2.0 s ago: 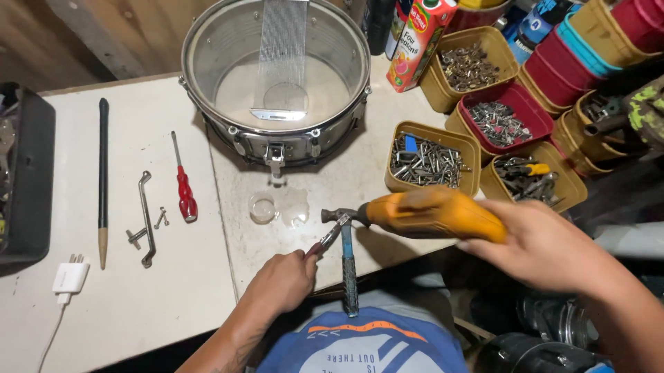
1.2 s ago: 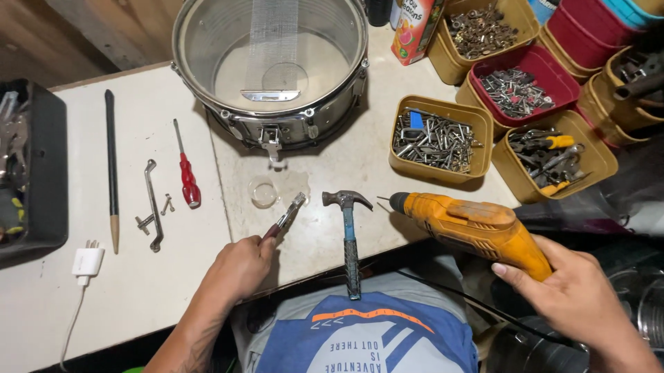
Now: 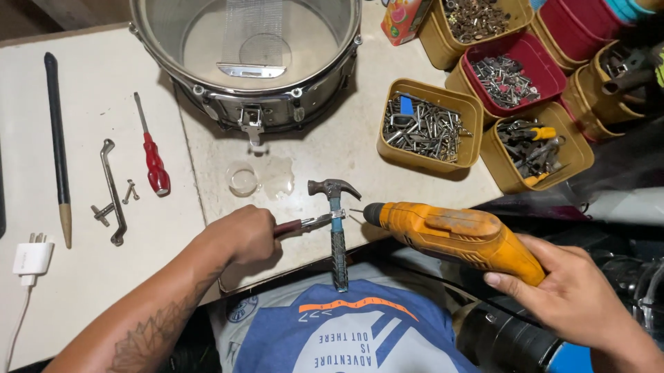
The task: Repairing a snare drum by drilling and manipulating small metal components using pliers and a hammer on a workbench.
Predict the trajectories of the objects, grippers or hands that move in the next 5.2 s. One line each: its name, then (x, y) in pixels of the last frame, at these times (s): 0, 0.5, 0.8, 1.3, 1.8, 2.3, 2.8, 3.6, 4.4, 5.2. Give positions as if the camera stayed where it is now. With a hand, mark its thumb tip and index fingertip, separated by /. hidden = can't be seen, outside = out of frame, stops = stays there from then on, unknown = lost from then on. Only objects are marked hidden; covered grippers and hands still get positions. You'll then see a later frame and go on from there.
orange electric drill: (456, 234) (443, 227) (442, 220) (418, 224) (475, 217) (434, 221) (402, 226) (419, 218) (459, 227) (454, 225)
red-handled pliers: (296, 226) (295, 226) (296, 225) (294, 228) (302, 214) (279, 241) (280, 237) (296, 236) (310, 252) (301, 251)
small metal bracket: (338, 214) (336, 214) (335, 214) (323, 224) (334, 199) (294, 212) (290, 205) (314, 196) (334, 217) (325, 213)
left hand: (273, 245)/(259, 248) (264, 241)/(263, 242) (262, 243)/(262, 243) (258, 243)/(261, 247) (285, 234)/(277, 234) (286, 263)/(286, 275) (291, 256)/(286, 280) (301, 260)/(294, 283) (307, 279)/(292, 286) (299, 278)/(290, 294)
right hand: (489, 279)/(489, 241) (477, 269)/(474, 232) (478, 262)/(479, 234) (455, 265)/(454, 223) (514, 262)/(519, 221) (469, 265)/(467, 228) (437, 267)/(434, 234) (451, 260)/(452, 233) (493, 275)/(494, 242) (485, 266)/(486, 233)

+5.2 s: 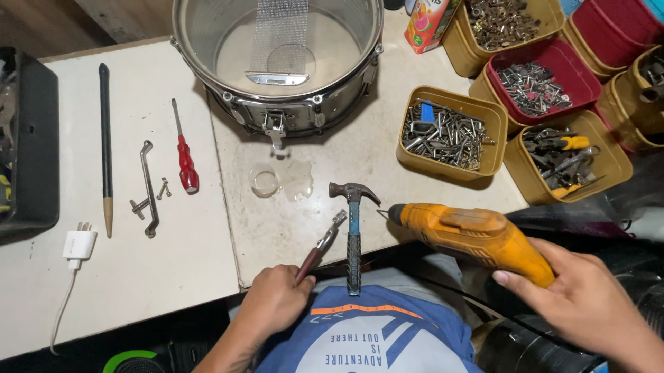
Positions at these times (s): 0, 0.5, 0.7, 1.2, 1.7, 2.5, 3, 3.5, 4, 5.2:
orange electric drill: (470, 234) (483, 226) (473, 209) (468, 204) (460, 197) (455, 189) (457, 188) (457, 187) (457, 187) (495, 220)
red-handled pliers: (315, 253) (311, 254) (314, 252) (268, 264) (219, 332) (216, 339) (216, 339) (215, 337) (211, 340) (315, 230)
small metal bracket: (340, 217) (334, 214) (337, 212) (295, 223) (231, 282) (218, 288) (221, 288) (220, 286) (217, 288) (353, 216)
left hand: (313, 278)/(303, 294) (310, 281)/(296, 302) (312, 279)/(295, 298) (265, 292)/(249, 312) (227, 363)/outside (228, 368)/outside outside/(235, 366) (226, 365)/(234, 369) (224, 354)/outside (294, 250)/(284, 255)
right hand: (501, 278)/(504, 245) (508, 251)/(499, 260) (486, 239)/(484, 243) (482, 234)/(477, 229) (476, 222)/(471, 220) (472, 216)/(467, 213) (472, 216)/(467, 212) (474, 216)/(469, 212) (475, 215)/(470, 212) (534, 265)/(540, 241)

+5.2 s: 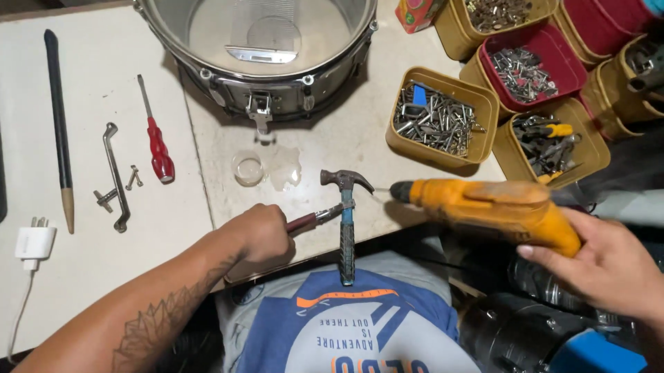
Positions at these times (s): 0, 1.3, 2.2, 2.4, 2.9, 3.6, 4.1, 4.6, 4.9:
orange electric drill: (488, 207) (469, 214) (451, 207) (451, 207) (451, 205) (425, 201) (421, 206) (554, 172) (506, 215)
red-handled pliers: (307, 221) (308, 203) (309, 204) (309, 205) (308, 203) (307, 203) (307, 212) (305, 213) (259, 234)
small metal bracket: (347, 205) (349, 201) (348, 200) (348, 200) (347, 198) (344, 200) (344, 209) (346, 205) (303, 198)
left hand: (286, 242)/(275, 247) (273, 217)/(264, 221) (268, 216)/(263, 220) (269, 215)/(265, 220) (268, 217)/(266, 220) (265, 221)/(265, 223) (270, 227)/(267, 225) (272, 235)/(267, 231) (246, 259)/(238, 268)
right hand: (525, 252)/(530, 228) (505, 255)/(504, 221) (494, 245)/(487, 210) (493, 247)/(491, 215) (490, 243)/(490, 217) (478, 238)/(477, 197) (470, 238)/(467, 207) (601, 239)/(617, 177) (532, 262)/(543, 232)

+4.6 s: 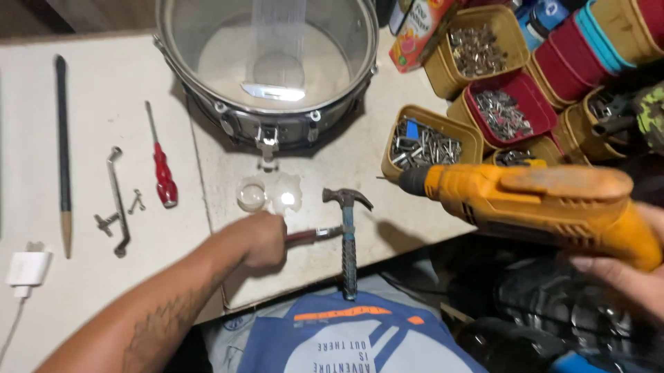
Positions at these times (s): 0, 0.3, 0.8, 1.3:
orange electric drill: (534, 202) (492, 239) (475, 244) (484, 248)
red-handled pliers: (306, 236) (261, 256) (232, 221) (261, 225)
small metal bracket: (345, 229) (305, 221) (270, 187) (296, 186)
left hand: (274, 257)/(268, 254) (249, 282)/(240, 290) (212, 260)/(204, 261) (259, 252)/(253, 268)
right hand: (578, 263)/(588, 208) (518, 285)/(527, 256) (503, 284)/(513, 256) (507, 291)/(521, 262)

